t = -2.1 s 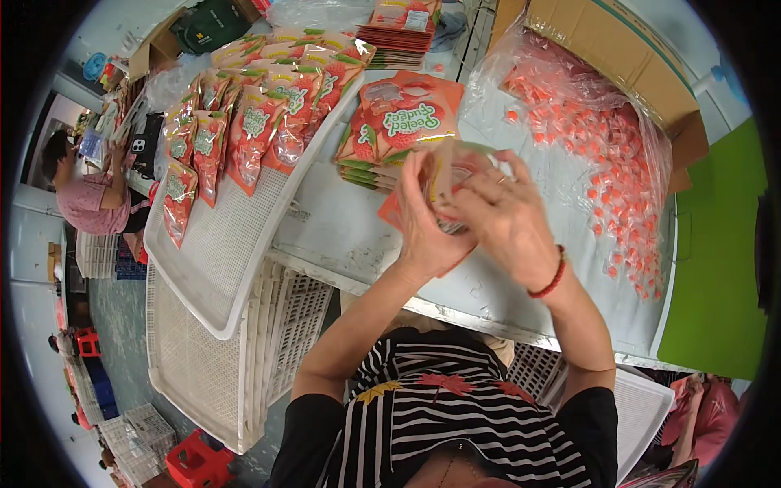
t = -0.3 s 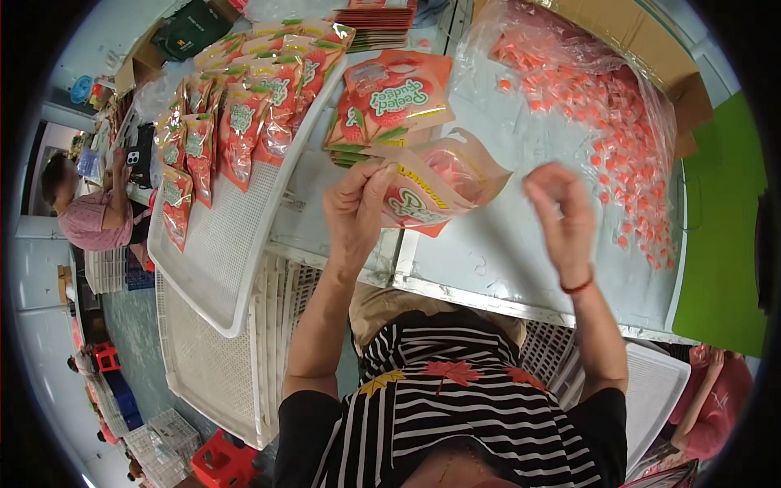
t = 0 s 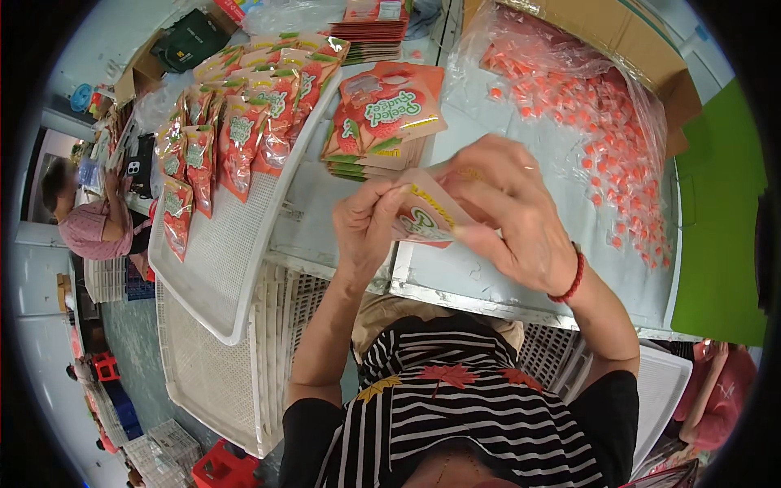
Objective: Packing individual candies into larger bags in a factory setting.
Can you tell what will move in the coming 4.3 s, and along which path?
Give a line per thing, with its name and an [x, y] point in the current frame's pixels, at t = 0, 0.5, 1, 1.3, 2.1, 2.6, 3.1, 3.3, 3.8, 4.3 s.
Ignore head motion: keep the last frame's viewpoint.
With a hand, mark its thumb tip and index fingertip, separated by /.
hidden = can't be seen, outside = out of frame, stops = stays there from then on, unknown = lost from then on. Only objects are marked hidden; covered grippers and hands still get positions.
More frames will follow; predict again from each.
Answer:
orange Peeled Fudge pouch: [430, 213] [430, 231] [440, 215] [441, 223] [418, 249] [279, 213] [254, 137] [260, 129] [268, 128] [258, 143]
left hand: [398, 191]/[404, 188] [421, 209]/[428, 192] [422, 197]/[429, 190] [423, 203]/[428, 192] [422, 212]/[424, 205] [270, 185]/[260, 170] [280, 172]/[243, 152] [292, 160]/[251, 147] [289, 164]/[249, 148] [394, 146]/[388, 121]
right hand: [455, 219]/[464, 179] [465, 224]/[474, 206] [483, 209]/[491, 193] [486, 216]/[489, 199] [453, 225]/[470, 214] [325, 179]/[339, 164] [276, 112]/[274, 96] [289, 99]/[289, 80] [406, 195]/[398, 178] [475, 226]/[471, 215]

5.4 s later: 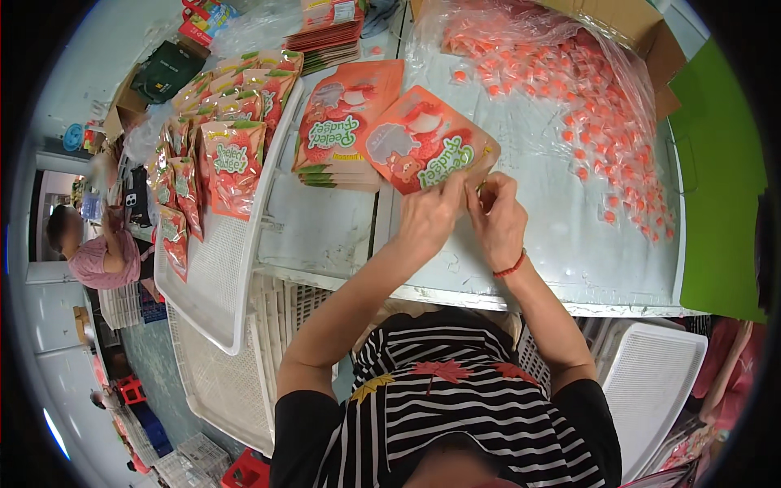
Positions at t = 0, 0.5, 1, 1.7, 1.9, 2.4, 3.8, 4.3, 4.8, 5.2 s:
orange Peeled Fudge pouch: [430, 144] [449, 149] [456, 195] [463, 222] [450, 210] [381, 227] [343, 232] [339, 230] [342, 227] [345, 224]
bunch of wrapped red candies: hidden hidden hidden hidden hidden [563, 137] [511, 207] [471, 199] [480, 176] [480, 176]
bunch of wrapped red candies: hidden hidden hidden hidden hidden hidden hidden hidden [562, 116] [534, 129]
left hand: [452, 191]/[456, 180] [478, 225]/[489, 210] [512, 252]/[527, 233] [490, 262]/[514, 209] [474, 230]/[484, 181] [417, 228]/[373, 178] [372, 229]/[324, 183] [368, 230]/[318, 187] unknown
right hand: [474, 187]/[482, 192] [496, 200]/[483, 193] [511, 215]/[494, 202] [494, 238]/[479, 237] [513, 213]/[494, 209] [536, 143]/[549, 124] [575, 216]/[576, 190] [438, 216]/[446, 175] [536, 114]/[558, 94] [507, 137]/[518, 119]

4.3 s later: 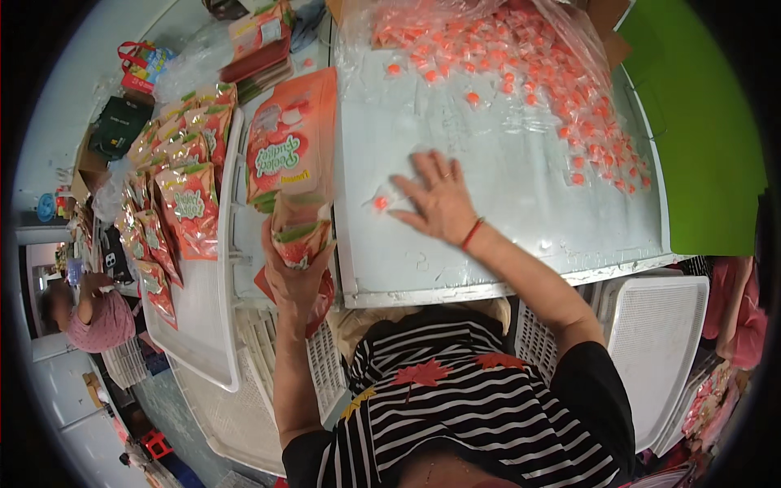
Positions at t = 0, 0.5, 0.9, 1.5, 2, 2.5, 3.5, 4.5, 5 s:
bunch of wrapped red candies: [421, 195] [403, 178] stops
bunch of wrapped red candies: hidden [508, 87] [481, 107] [473, 112] [461, 127] [397, 171] stops
right hand: [398, 217]/[397, 174] [480, 90]/[499, 65] [455, 121]/[463, 100] [495, 106]/[505, 89] [436, 143]/[440, 119] [389, 174]/[388, 150] [493, 112]/[494, 89] [465, 74]/[461, 66] [479, 89]/[471, 78]

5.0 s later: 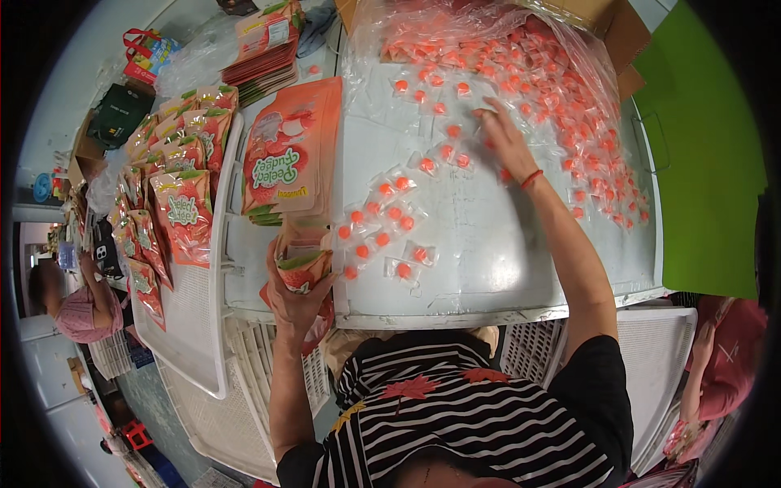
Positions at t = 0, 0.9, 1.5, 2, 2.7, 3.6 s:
orange Peeled Fudge pouch: [300, 276] [293, 283] [326, 248] [324, 247] [320, 242] [312, 255]
bunch of wrapped red candies: [379, 242] [379, 242] [379, 242] [379, 242] [379, 242] [387, 180]
bunch of wrapped red candies: [394, 188] [394, 188] [417, 197] [386, 209] hidden hidden
left hand: [332, 277]/[278, 238] [325, 283]/[266, 249] [373, 254]/[310, 212] [386, 252]/[335, 201] [364, 242]/[283, 205] [362, 257]/[307, 213]
right hand: [490, 115]/[482, 101] [418, 192]/[415, 153] [405, 203]/[405, 193] [363, 213]/[363, 202] [390, 193]/[386, 159] [396, 161]/[393, 175]

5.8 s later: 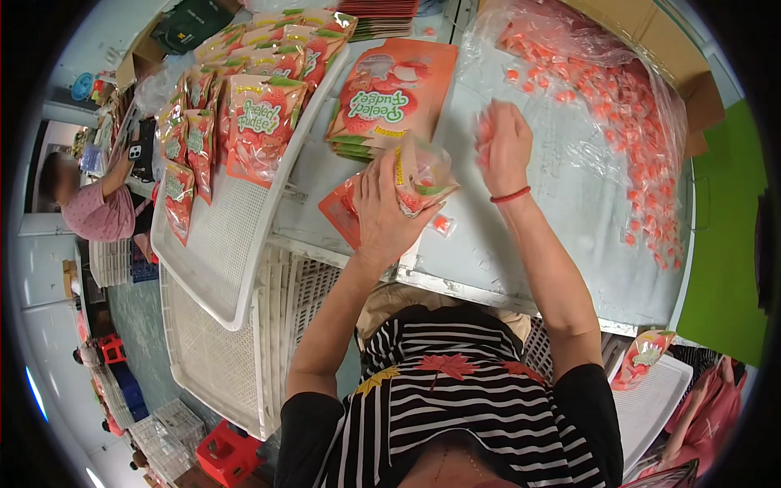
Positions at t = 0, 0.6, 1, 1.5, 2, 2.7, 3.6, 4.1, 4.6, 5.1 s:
orange Peeled Fudge pouch: [390, 192] [405, 193] [400, 199] [390, 182] [366, 197] [435, 205] [449, 239] [465, 227] [450, 231] [437, 235]
left hand: [434, 205]/[388, 151] [454, 210]/[409, 151] [450, 203]/[408, 154] [431, 192]/[359, 139] [415, 216]/[347, 174] [465, 221]/[393, 137] [476, 203]/[485, 199] [442, 195]/[451, 187] [431, 186]/[439, 179] [432, 197]/[437, 189]
right hand: [485, 110]/[483, 129] [452, 125]/[452, 121] [435, 173]/[440, 160] [461, 156]/[461, 136] [440, 224]/[440, 208] [463, 221]/[457, 207] [501, 268]/[509, 251] [507, 213]/[521, 198] [498, 217]/[506, 197] [456, 218]/[475, 204]

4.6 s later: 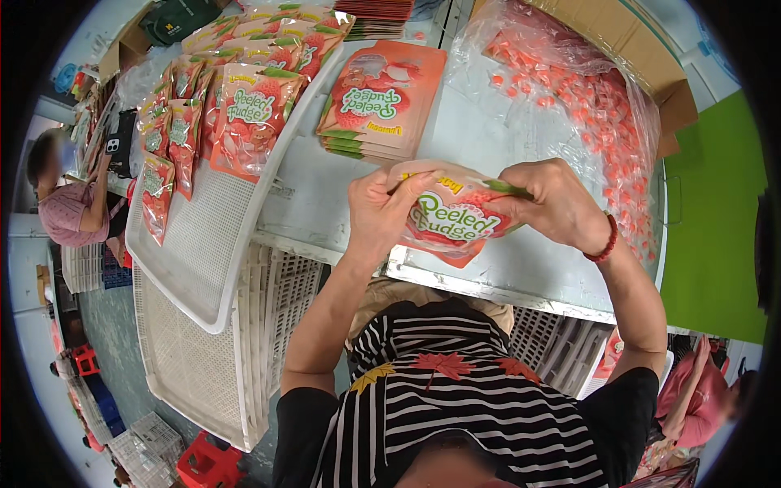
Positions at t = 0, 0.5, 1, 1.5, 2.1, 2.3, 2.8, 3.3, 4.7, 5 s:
orange Peeled Fudge pouch: [449, 217] [435, 222] [372, 212] [238, 133] [226, 108] [229, 116] [216, 126] stops
orange Peeled Fudge pouch: [382, 94] [382, 94] [382, 94] [382, 94] [382, 94] [382, 94] [382, 94] [378, 95] [474, 148] [505, 175]
left hand: [429, 175]/[435, 169] [429, 186]/[434, 179] [362, 170]/[369, 160] [285, 190]/[213, 170] [247, 155]/[217, 148] [246, 160]/[215, 155] [319, 146]/[313, 123] [376, 140]/[375, 131] [504, 211]/[520, 191] [524, 229]/[541, 207]
right hand: [492, 204]/[499, 186] [453, 206]/[470, 193] [438, 212]/[450, 196] [266, 118]/[274, 118] [250, 104]/[252, 76] [288, 138]/[281, 109] [422, 230]/[418, 225] [422, 233]/[417, 226] [511, 195]/[495, 189] [535, 197]/[517, 185]

